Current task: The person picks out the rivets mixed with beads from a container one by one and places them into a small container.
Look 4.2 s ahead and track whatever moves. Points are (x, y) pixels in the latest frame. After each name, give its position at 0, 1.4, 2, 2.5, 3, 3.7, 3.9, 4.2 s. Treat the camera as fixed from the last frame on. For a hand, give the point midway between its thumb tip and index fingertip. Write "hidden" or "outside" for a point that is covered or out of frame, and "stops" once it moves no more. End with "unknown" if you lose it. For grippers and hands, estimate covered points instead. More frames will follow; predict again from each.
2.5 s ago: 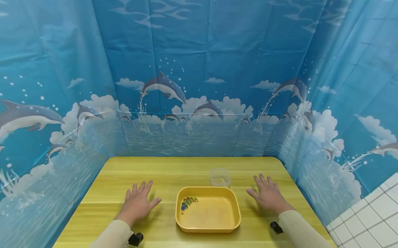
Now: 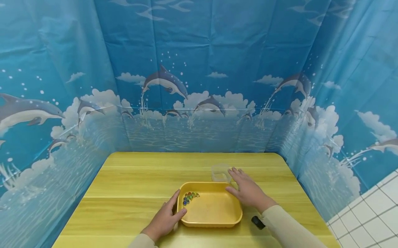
right hand: (233, 179) (207, 190) (206, 195) (204, 197) (204, 200) stops

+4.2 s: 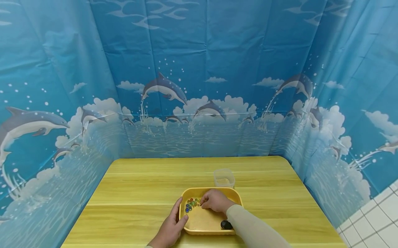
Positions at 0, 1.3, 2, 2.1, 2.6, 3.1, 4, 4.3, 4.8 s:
small metal rivet: (201, 205) (203, 208) (202, 207) (202, 207) (202, 198) (206, 186) (219, 173) stops
right hand: (207, 207) (209, 210) (208, 208) (208, 207) (208, 198) (212, 186) (226, 173) stops

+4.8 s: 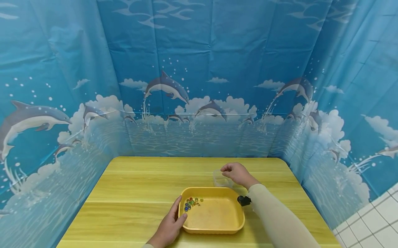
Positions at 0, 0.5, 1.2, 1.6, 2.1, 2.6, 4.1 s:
right hand: (228, 173) (229, 173) (229, 172) (227, 172) (215, 177) (209, 185) (204, 199)

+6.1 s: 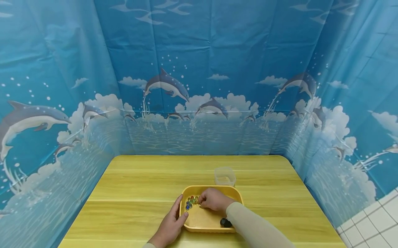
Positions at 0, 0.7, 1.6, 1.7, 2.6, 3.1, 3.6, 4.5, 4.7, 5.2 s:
small metal rivet: (200, 204) (200, 205) (200, 205) (200, 205) (200, 205) (201, 204) (201, 202) (201, 197) (203, 195) (206, 188)
right hand: (205, 206) (205, 207) (206, 207) (206, 207) (205, 206) (207, 204) (207, 203) (208, 198) (209, 195) (213, 189)

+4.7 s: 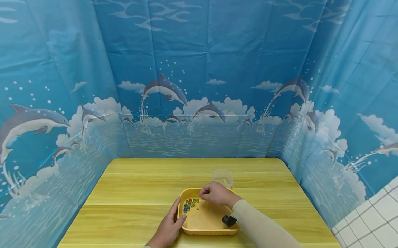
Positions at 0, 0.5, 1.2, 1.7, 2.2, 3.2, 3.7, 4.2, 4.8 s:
small metal rivet: (200, 197) (204, 190) (212, 180) (218, 176) (220, 175) (222, 174) hidden hidden hidden
right hand: (206, 197) (211, 190) (218, 180) (224, 176) (227, 175) (228, 174) (228, 175) (227, 174) (217, 178)

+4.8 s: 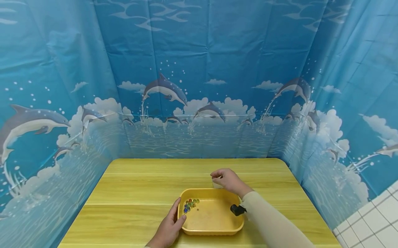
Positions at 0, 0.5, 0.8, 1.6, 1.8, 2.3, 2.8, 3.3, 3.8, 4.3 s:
right hand: (217, 178) (211, 183) (208, 187) (204, 194) (204, 195) (203, 197) (202, 199) (202, 203) (200, 206) (198, 208)

